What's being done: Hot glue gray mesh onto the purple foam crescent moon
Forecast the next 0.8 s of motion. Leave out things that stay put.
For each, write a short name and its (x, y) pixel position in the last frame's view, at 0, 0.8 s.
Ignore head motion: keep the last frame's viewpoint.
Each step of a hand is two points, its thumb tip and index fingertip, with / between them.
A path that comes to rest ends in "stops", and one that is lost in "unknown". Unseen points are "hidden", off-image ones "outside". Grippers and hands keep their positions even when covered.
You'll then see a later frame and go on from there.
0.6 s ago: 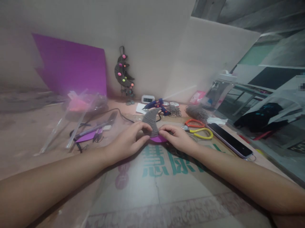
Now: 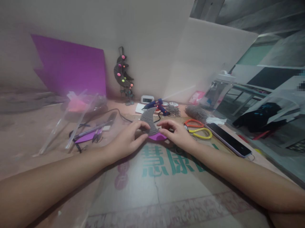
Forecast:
left hand: (146, 135)/(149, 130) (141, 122)/(144, 120)

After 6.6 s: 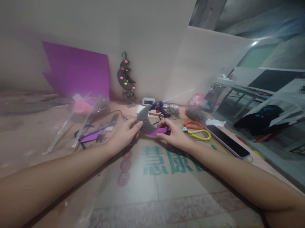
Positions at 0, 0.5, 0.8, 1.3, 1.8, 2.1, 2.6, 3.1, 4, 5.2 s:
purple foam crescent wrapped in gray yarn: (148, 126) (146, 123) (144, 123) (144, 122) (145, 123) (149, 123) (145, 120) (143, 118) (148, 123) (146, 128)
left hand: (143, 123)/(140, 130) (142, 120)/(139, 129) (139, 118)/(135, 127) (138, 118)/(135, 128) (140, 119)/(138, 126) (144, 124)/(143, 127) (140, 120)/(139, 125) (138, 117)/(138, 124) (143, 122)/(143, 125) (146, 124)/(138, 132)
right hand: (158, 133)/(158, 128) (163, 127)/(162, 122) (165, 132)/(156, 128) (161, 136)/(152, 130) (159, 130)/(159, 133) (158, 128)/(159, 137) (156, 134)/(158, 136) (158, 134)/(156, 136) (161, 128)/(161, 132) (155, 139)/(158, 136)

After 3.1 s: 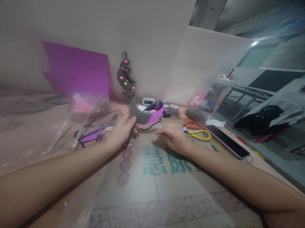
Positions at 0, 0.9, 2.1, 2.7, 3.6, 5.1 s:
purple foam crescent wrapped in gray yarn: (142, 118) (148, 123) (146, 128) (145, 128) (144, 128) (145, 125)
blue hot glue gun: (157, 106) (157, 106) (157, 106) (157, 106) (154, 106) (162, 139)
left hand: (138, 117)/(137, 124) (143, 122)/(143, 125) (146, 124)/(138, 132) unknown
right hand: (158, 134)/(156, 136) (161, 128)/(161, 132) (155, 139)/(157, 136) (157, 148)/(159, 142) (155, 112)/(158, 112) (159, 145)/(164, 143)

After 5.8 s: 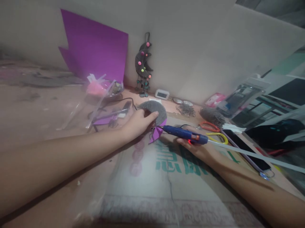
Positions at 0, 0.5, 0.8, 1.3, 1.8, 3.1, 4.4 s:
blue hot glue gun: (184, 134) (183, 135) (183, 136) (183, 136) (185, 135) (189, 132) (192, 127)
right hand: (176, 138)/(183, 140) (175, 140)/(181, 140) (175, 140)/(181, 140) (175, 140)/(180, 140) (177, 138)/(183, 140) (180, 134)/(184, 136) (183, 129)/(188, 133)

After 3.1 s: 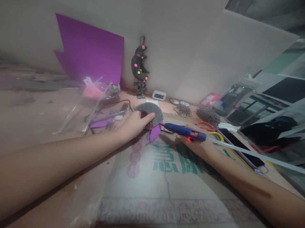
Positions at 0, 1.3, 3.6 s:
right hand: (177, 134)/(181, 136) (179, 129)/(185, 133) (180, 130)/(182, 128)

